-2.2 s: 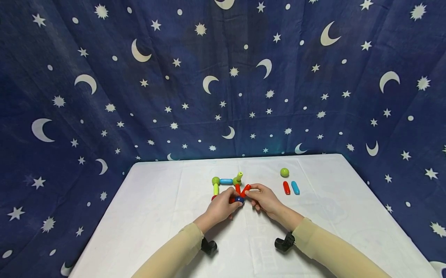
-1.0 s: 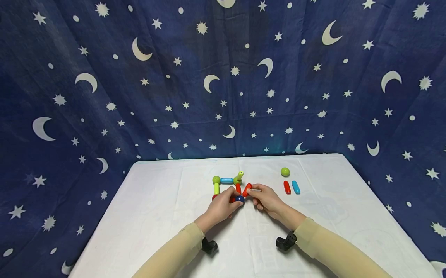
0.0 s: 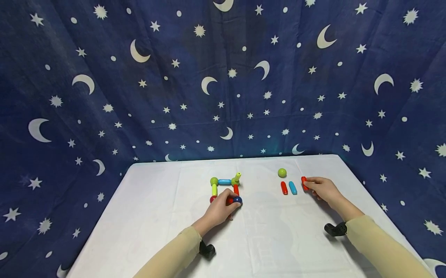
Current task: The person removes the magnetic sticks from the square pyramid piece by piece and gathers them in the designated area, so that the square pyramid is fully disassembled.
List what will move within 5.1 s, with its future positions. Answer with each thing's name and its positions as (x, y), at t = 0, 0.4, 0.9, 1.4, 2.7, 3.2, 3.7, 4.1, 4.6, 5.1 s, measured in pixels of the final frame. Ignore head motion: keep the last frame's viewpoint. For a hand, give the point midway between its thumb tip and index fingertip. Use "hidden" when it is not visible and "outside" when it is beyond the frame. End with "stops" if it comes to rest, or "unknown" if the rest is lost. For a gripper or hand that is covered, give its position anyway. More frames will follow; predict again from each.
yellow-green magnetic stick: (237, 177) (237, 177) (237, 177) (241, 179) (242, 191) (244, 191) (245, 192) (267, 181) (313, 182) (312, 186)
green magnetic ball: (235, 182) (235, 182) (235, 182) (239, 184) (237, 200) stops
light blue magnetic stick: (224, 182) (225, 182) (224, 182) (228, 182) (237, 188) stops
green magnetic ball: (214, 181) (214, 181) (214, 181) (218, 180) (237, 180) stops
yellow-green magnetic stick: (214, 190) (214, 190) (214, 190) (217, 188) (227, 181) stops
dark red magnetic ball: (213, 199) (213, 199) (212, 199) (214, 198) (216, 181) stops
dark blue magnetic ball: (238, 201) (238, 201) (237, 200) (238, 204) (211, 199) stops
red magnetic stick: (236, 190) (236, 190) (236, 190) (239, 192) (229, 200) stops
red magnetic stick: (229, 201) (229, 201) (229, 201) (230, 203) (215, 190) stops
right hand: (308, 182) (307, 186) (307, 186) (287, 176) (245, 192) (247, 191) (248, 192) (270, 181) (317, 180) (314, 184)

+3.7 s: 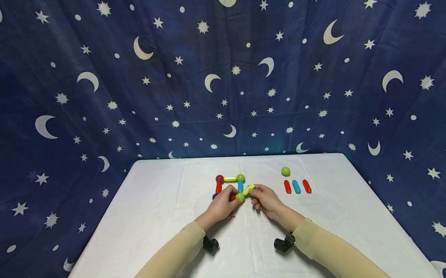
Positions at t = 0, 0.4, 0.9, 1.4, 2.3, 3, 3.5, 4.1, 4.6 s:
yellow-green magnetic stick: (248, 190) (270, 180) (317, 181) (316, 185) stops
left hand: (242, 200) (242, 199) (242, 199) (242, 199) (241, 199) (232, 198) (239, 201) stops
right hand: (251, 190) (273, 179) (321, 179) (318, 183) (322, 175) (256, 192) (244, 200) stops

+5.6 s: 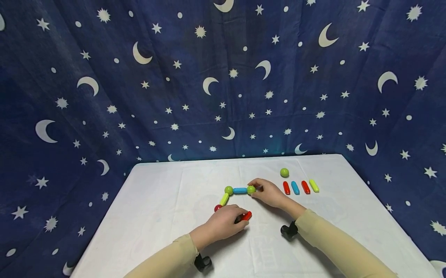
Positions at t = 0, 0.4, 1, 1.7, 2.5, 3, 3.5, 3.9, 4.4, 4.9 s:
green magnetic ball: (251, 190) (245, 193) (243, 193) (270, 169) (296, 170) stops
light blue magnetic stick: (240, 191) (235, 193) (236, 195) (230, 197) (230, 198) (230, 198) (230, 198) (230, 198) (230, 198) (240, 198)
green magnetic ball: (229, 191) hidden hidden hidden (220, 198) (220, 197) (219, 197) (219, 197) (218, 198) (231, 196)
yellow-green magnetic stick: (224, 199) (222, 204) (219, 211) (218, 212) (217, 212) (217, 212) (217, 212) (217, 211) (217, 211) (226, 207)
dark red magnetic ball: (217, 208) (218, 220) (217, 221) (216, 223) (215, 223) (215, 223) (215, 223) (215, 223) (215, 223) (221, 217)
left hand: (249, 220) (241, 196) (239, 197) (232, 200) (230, 201) (230, 201) (230, 201) (229, 199) (223, 199) (235, 196)
right hand: (252, 191) (245, 194) (244, 195) (271, 170) (299, 171) (298, 173) (298, 172) (298, 172) (293, 157) (245, 196)

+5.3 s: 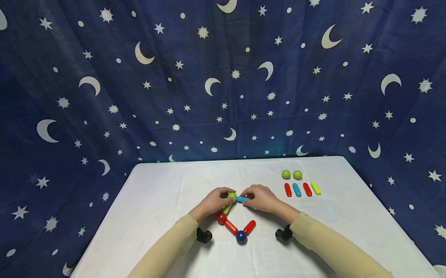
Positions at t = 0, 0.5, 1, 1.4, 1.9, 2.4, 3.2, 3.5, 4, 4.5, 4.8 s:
light blue magnetic stick: (242, 199) (243, 199) (248, 192) (295, 175) (325, 185) stops
green magnetic ball: (232, 197) (232, 197) (232, 197) (232, 197) (232, 197) (232, 197) (232, 197) (232, 197) (237, 197) (246, 198) (246, 198)
yellow-green magnetic stick: (227, 208) (227, 209) (227, 209) (227, 208) (227, 208) (227, 209) (227, 208) (227, 210) (231, 203) (237, 201) (237, 201)
dark blue magnetic ball: (241, 237) (241, 237) (241, 237) (241, 237) (241, 238) (241, 237) (241, 237) (241, 237) (238, 237) (224, 231) (224, 231)
red magnetic stick: (249, 227) (250, 227) (250, 227) (249, 227) (250, 228) (250, 227) (250, 227) (249, 227) (248, 229) (238, 231) (238, 231)
red magnetic stick: (231, 227) (231, 227) (231, 227) (231, 227) (231, 228) (231, 227) (231, 227) (231, 227) (229, 225) (225, 220) (225, 219)
right hand: (243, 202) (243, 202) (251, 195) (296, 175) (328, 183) (328, 185) (329, 184) (330, 175) (277, 179) (248, 199) (246, 200)

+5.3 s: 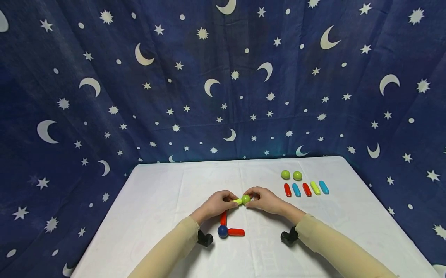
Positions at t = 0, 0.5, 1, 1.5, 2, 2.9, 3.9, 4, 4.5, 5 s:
green magnetic ball: (246, 199) (247, 200) (248, 198) (290, 169) (312, 169) (309, 175) stops
left hand: (239, 205) (240, 205) (239, 206) (238, 207) (238, 207) (238, 207) (238, 207) (238, 207) (234, 204) (230, 203)
right hand: (246, 202) (246, 203) (249, 199) (291, 170) (316, 170) (313, 175) (313, 175) (313, 176) (315, 168) (278, 175)

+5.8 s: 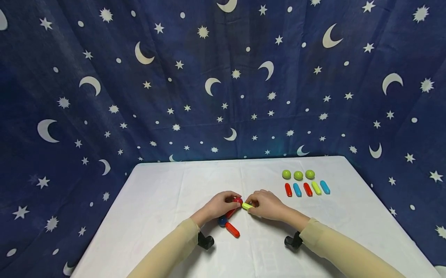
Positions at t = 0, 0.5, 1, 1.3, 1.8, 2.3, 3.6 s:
yellow-green magnetic stick: (248, 207) (248, 207) (292, 177) (328, 176) (334, 184) stops
right hand: (249, 210) (249, 209) (293, 177) (330, 173) (339, 183) (338, 184) (334, 170)

